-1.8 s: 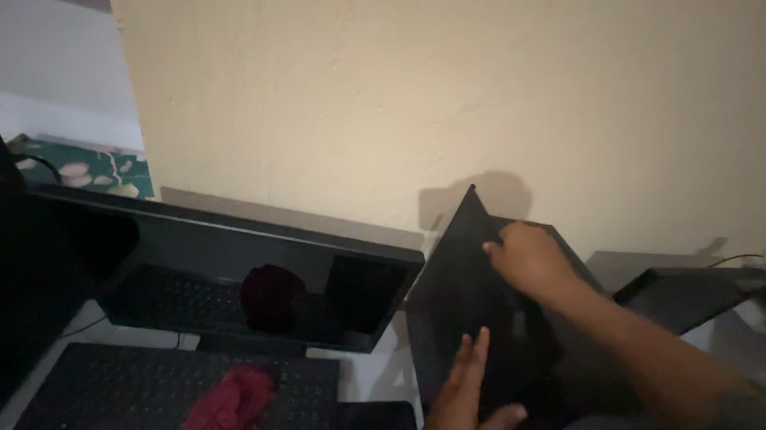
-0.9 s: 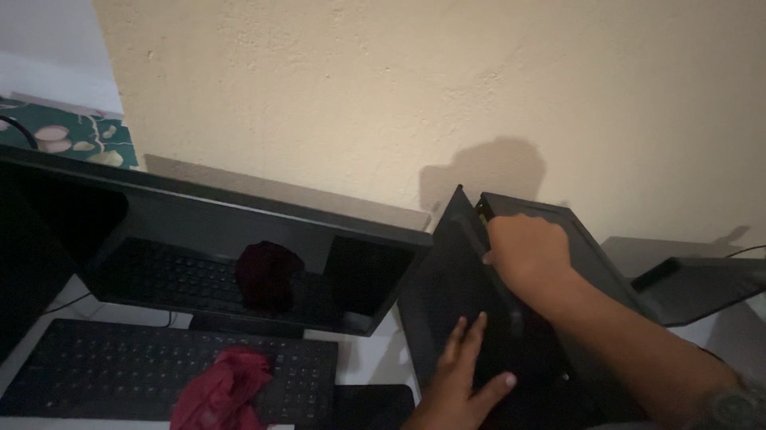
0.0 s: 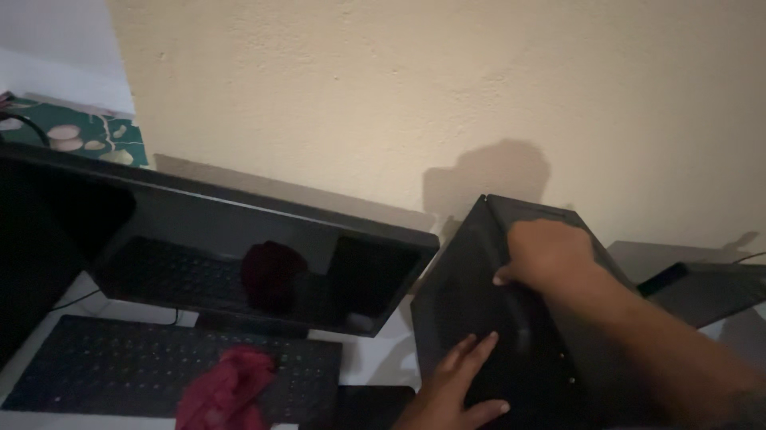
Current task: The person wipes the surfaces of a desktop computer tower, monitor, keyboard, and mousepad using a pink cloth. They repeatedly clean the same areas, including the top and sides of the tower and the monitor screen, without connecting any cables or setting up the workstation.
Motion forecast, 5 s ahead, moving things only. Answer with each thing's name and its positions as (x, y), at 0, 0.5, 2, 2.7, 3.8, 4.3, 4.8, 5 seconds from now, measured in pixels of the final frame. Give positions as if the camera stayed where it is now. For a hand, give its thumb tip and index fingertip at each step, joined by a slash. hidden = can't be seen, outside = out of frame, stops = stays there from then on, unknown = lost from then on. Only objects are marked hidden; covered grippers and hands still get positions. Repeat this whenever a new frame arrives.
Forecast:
black computer case side panel: (479, 320) (467, 305) (479, 291) (481, 294) (472, 294) (457, 282) (468, 258) (472, 249)
black computer mouse: hidden (569, 224) (540, 228) stops
left hand: (511, 408)/(492, 337) (495, 328)/(463, 275) (504, 382)/(472, 280) (499, 400)/(485, 294) (523, 367)/(475, 263) (504, 363)/(459, 285) (475, 318)/(461, 258) (493, 343)/(474, 257)
right hand: (499, 284)/(525, 261) (536, 226)/(559, 232) (521, 223)/(543, 214) stops

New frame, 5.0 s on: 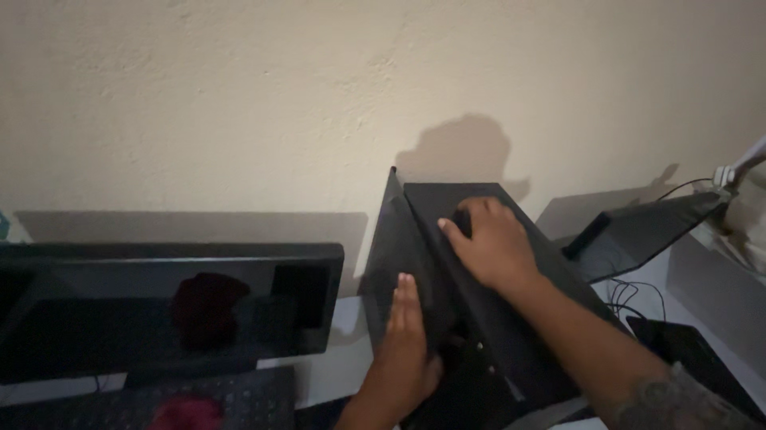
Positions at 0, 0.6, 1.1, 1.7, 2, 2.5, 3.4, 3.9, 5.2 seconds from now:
black computer case side panel: (401, 265) (405, 271) (399, 283) (400, 258) (394, 249) (410, 263) (395, 281) (386, 290) (402, 309)
black mousepad: (321, 417) hidden hidden hidden hidden hidden hidden hidden outside
black computer mouse: (463, 223) (469, 222) (472, 223) (467, 220) (469, 221) (467, 228) (463, 227) (461, 228) outside
left hand: (440, 359)/(404, 274) (437, 384)/(393, 274) (436, 389)/(381, 280) (403, 322)/(395, 264) (401, 330)/(367, 262) (402, 344)/(390, 290) (407, 389)/(378, 305) (389, 399)/(344, 313) outside
right hand: (445, 224)/(465, 208) (447, 223)/(469, 207) (450, 222)/(470, 208) (444, 221)/(465, 209) (441, 223)/(463, 209) (441, 229)/(463, 213) (437, 226)/(459, 212) (435, 229)/(456, 215) outside

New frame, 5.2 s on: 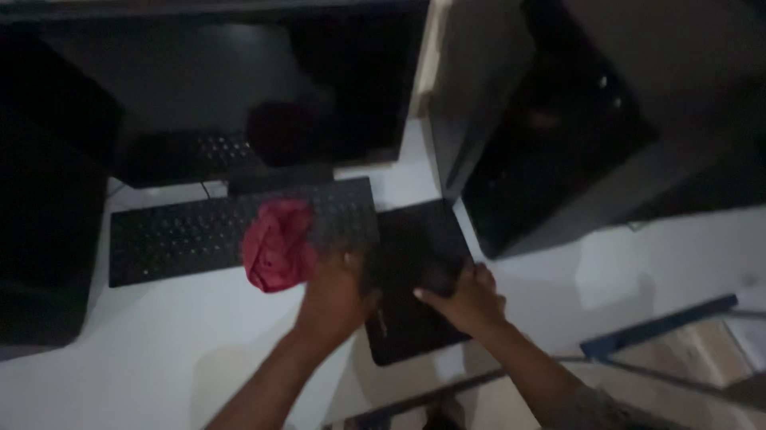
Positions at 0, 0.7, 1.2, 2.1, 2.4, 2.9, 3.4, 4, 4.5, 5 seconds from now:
pink cloth: (279, 245) (279, 245) (279, 245) (279, 245) (307, 211) (429, 206) (502, 198) (492, 261) (543, 223) (393, 274)
black mousepad: (413, 282) (421, 281) (415, 286) (394, 270) (407, 265) (446, 253) (396, 247) stops
black computer mouse: (440, 275) (427, 277) (427, 277) (427, 277) (427, 277) (427, 277) (498, 255) (514, 252) (476, 251) (447, 250)
left hand: (378, 297)/(365, 251) (358, 297)/(346, 265) (370, 296)/(347, 283) (348, 284)/(339, 282) (349, 263)/(328, 253) (398, 202)/(398, 195) (486, 216)/(479, 204) (449, 291)/(454, 266) (501, 209)/(483, 196) (374, 284)/(367, 263)
right hand: (419, 295)/(465, 260) (469, 293)/(470, 292) (456, 283)/(463, 296) (438, 283)/(448, 285) (465, 265)/(476, 271) (461, 288)/(488, 247) (470, 280)/(500, 236) (493, 276)/(503, 231) (515, 230)/(486, 232) (428, 266)/(457, 246)

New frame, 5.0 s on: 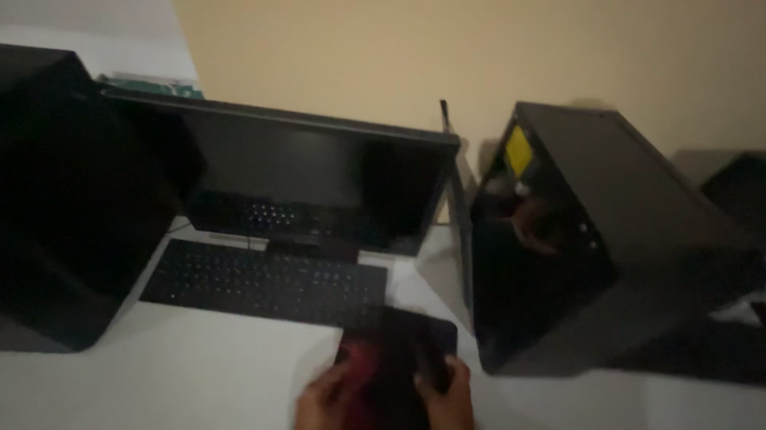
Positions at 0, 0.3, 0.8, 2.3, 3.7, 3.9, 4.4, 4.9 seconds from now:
pink cloth: (357, 376) (279, 337) (250, 301) (173, 260) (85, 225) (43, 223) (17, 337) outside
black computer mouse: (431, 364) (379, 359) (379, 359) (379, 359) (379, 359) (379, 359) (379, 359) hidden
left hand: (353, 382)/(353, 359) (278, 335)/(280, 316) (250, 291)/(255, 272) (193, 262)/(179, 252) (85, 162)/(108, 128) outside/(30, 97) outside outside
right hand: (419, 377)/(454, 362) (395, 376)/(432, 349) (366, 357)/(411, 327) (284, 334)/(290, 266) (383, 217)/(396, 118) (454, 211)/(459, 88) (510, 253)/(516, 81) (401, 179)/outside

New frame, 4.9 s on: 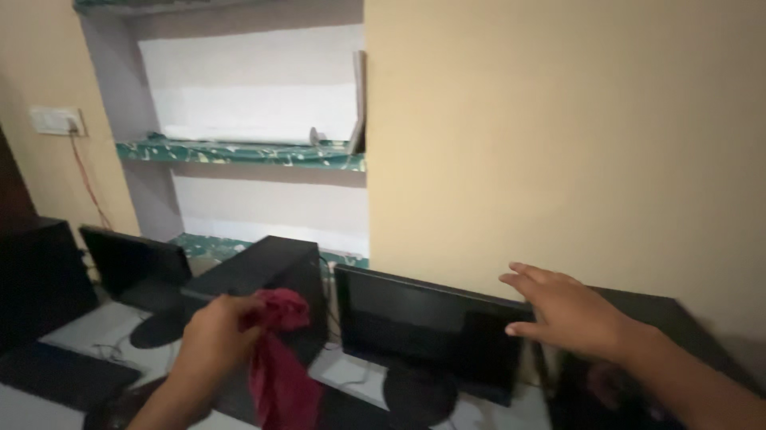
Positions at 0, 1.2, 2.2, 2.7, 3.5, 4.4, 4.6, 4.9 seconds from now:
pink cloth: (281, 358) (430, 271) (404, 321) (488, 356) (404, 337) (396, 324) (485, 338) (574, 352)
left hand: (259, 333)/(259, 306) (424, 276)/(423, 274) (437, 324)/(416, 305) (468, 373)/(484, 348) (388, 343)/(395, 328) (405, 281)/(400, 273) (480, 287)/(481, 274) (562, 299)/(574, 280)
right hand: (512, 333)/(501, 275) (505, 325)/(501, 290) (512, 325)/(499, 294) (508, 327)/(495, 295) (515, 323)/(497, 290) (546, 311)/(547, 259) (623, 327)/(621, 264) (752, 332)/(758, 261)

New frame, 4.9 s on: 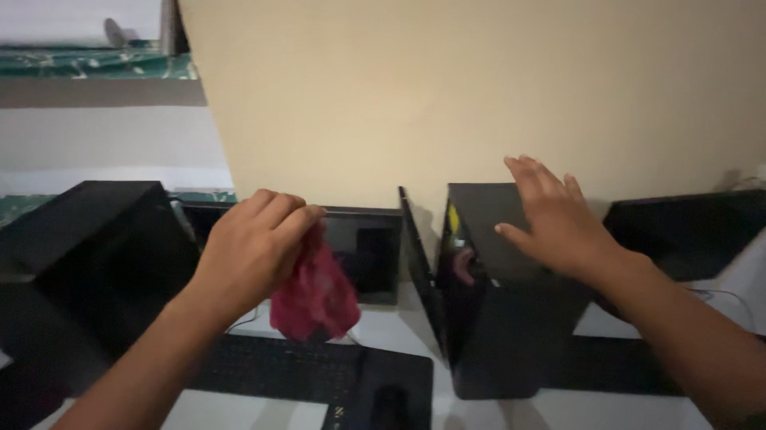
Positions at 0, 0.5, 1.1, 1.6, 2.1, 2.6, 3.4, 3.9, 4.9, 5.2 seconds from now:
pink cloth: (314, 293) (350, 254) (463, 212) (500, 239) (451, 219) (447, 197) (462, 229) (464, 218) (453, 190) (442, 199)
left hand: (304, 234)/(315, 211) (362, 194)/(366, 173) (463, 150)/(460, 163) (531, 244)/(520, 237) (486, 223)/(473, 211) (485, 199)/(472, 189) (493, 239)/(483, 226) (502, 227)/(490, 215) (460, 186)/(444, 187) (451, 202)/(431, 193)
right hand: (502, 229)/(512, 160) (557, 222)/(574, 153) (592, 227)/(608, 173) (581, 211)/(578, 182) (488, 224)/(491, 202) (493, 216)/(494, 188) (495, 200)/(494, 185) (497, 203)/(495, 202) (516, 207)/(512, 202) (508, 206)/(504, 203)

